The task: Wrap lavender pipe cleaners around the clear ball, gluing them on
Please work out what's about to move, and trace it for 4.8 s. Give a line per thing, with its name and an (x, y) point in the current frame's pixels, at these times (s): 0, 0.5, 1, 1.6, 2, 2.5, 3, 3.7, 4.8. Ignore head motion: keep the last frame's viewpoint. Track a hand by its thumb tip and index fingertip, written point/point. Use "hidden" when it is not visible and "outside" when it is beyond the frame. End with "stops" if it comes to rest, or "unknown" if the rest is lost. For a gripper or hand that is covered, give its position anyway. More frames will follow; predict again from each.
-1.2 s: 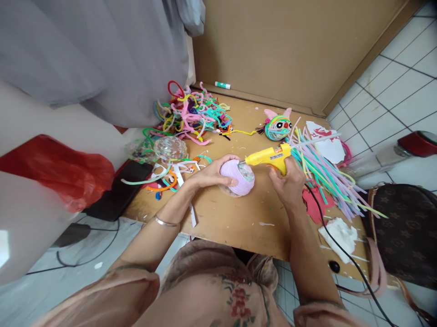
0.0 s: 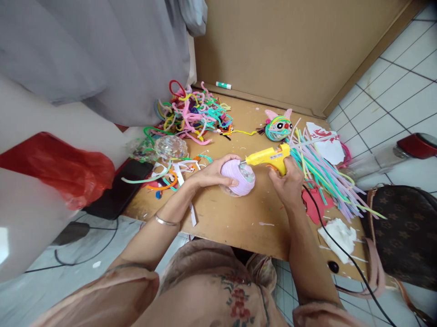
yellow hot glue gun: (272, 157) (278, 160) (278, 168) stops
left hand: (237, 185)/(241, 162) (238, 187)/(240, 164) (241, 189)/(243, 164) (243, 191)/(246, 165) (241, 191)/(246, 165) (243, 183)/(244, 164) (238, 172)/(244, 164) stops
right hand: (272, 168)/(277, 171) (274, 169)/(282, 166) (269, 166)/(267, 168) (250, 176)/(249, 179) (252, 176)/(248, 178) (248, 176)/(245, 178) (247, 178)/(243, 181) stops

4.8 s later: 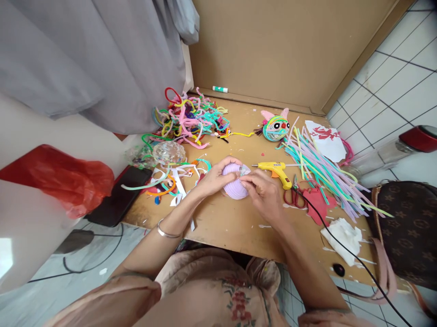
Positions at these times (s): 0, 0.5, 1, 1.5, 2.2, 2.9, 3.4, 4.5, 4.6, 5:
right hand: (244, 181)/(237, 184) (242, 182)/(237, 182) (243, 183)/(240, 183) (244, 182)/(242, 183) (251, 173)/(244, 167) (246, 167)/(243, 169) (246, 166)/(244, 169) (268, 161)/(268, 170) (266, 163)/(267, 166) (268, 163)/(261, 169)

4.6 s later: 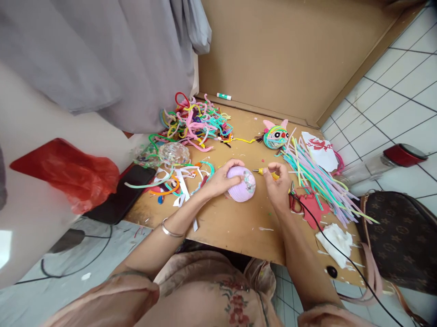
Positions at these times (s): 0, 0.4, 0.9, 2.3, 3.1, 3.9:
left hand: (241, 179)/(243, 168) (240, 178)/(240, 168) (240, 178)/(240, 168) (240, 178)/(240, 168) (241, 179)/(242, 176) (242, 180)/(245, 177)
right hand: (268, 168)/(269, 172) (271, 168)/(263, 174) (256, 179)/(254, 181) (243, 186)/(249, 163) stops

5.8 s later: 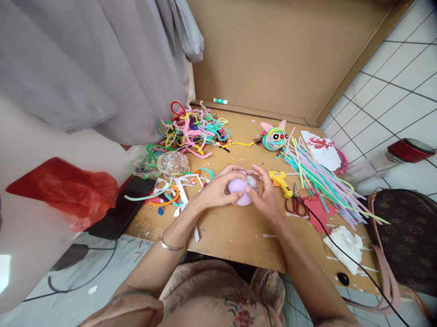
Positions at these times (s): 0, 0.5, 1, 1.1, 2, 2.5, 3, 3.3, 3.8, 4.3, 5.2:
left hand: (243, 194)/(246, 182) (252, 206)/(249, 180) (246, 201)/(244, 178) stops
right hand: (245, 187)/(251, 166) (247, 185)/(252, 166) (247, 185)/(252, 167) (246, 186)/(251, 167) (245, 186)/(250, 167) (245, 187)/(250, 168) (247, 187)/(250, 167) (245, 188)/(251, 168) (246, 188)/(251, 169) (251, 182)/(254, 167) (278, 175)/(287, 174)

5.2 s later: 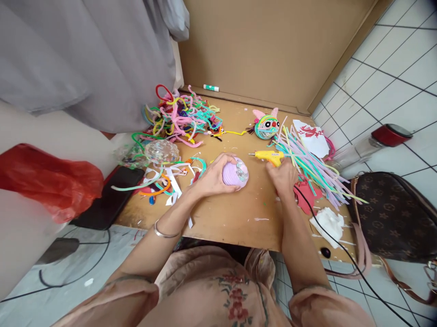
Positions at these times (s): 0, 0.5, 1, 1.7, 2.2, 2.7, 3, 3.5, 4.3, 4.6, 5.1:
yellow hot glue gun: (270, 157) (265, 154) (262, 154) (261, 154) (261, 154) (260, 154) (266, 152) (272, 160) (273, 166) stops
left hand: (238, 187)/(235, 165) (234, 184)/(230, 161) stops
right hand: (269, 163)/(278, 161) (263, 163)/(271, 163) (262, 164)/(267, 162) (262, 164)/(266, 162) (263, 164)/(267, 165) (263, 164)/(267, 165) (264, 162)/(271, 162) (269, 166)/(278, 163) (237, 161)/(242, 157) (232, 164)/(239, 158) (233, 165)/(239, 158)

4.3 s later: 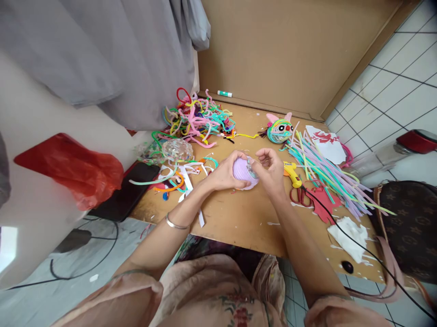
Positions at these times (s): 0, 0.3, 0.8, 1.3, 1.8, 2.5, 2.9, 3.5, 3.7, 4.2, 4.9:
right hand: (253, 161)/(258, 157) (248, 164)/(254, 158) (248, 164)/(254, 158) (247, 167)/(254, 158) (246, 166)/(255, 158) (248, 166)/(255, 158) (248, 165)/(255, 158) (248, 164)/(255, 157) (247, 163)/(255, 157) (250, 161)/(255, 158) (254, 163)/(258, 159)

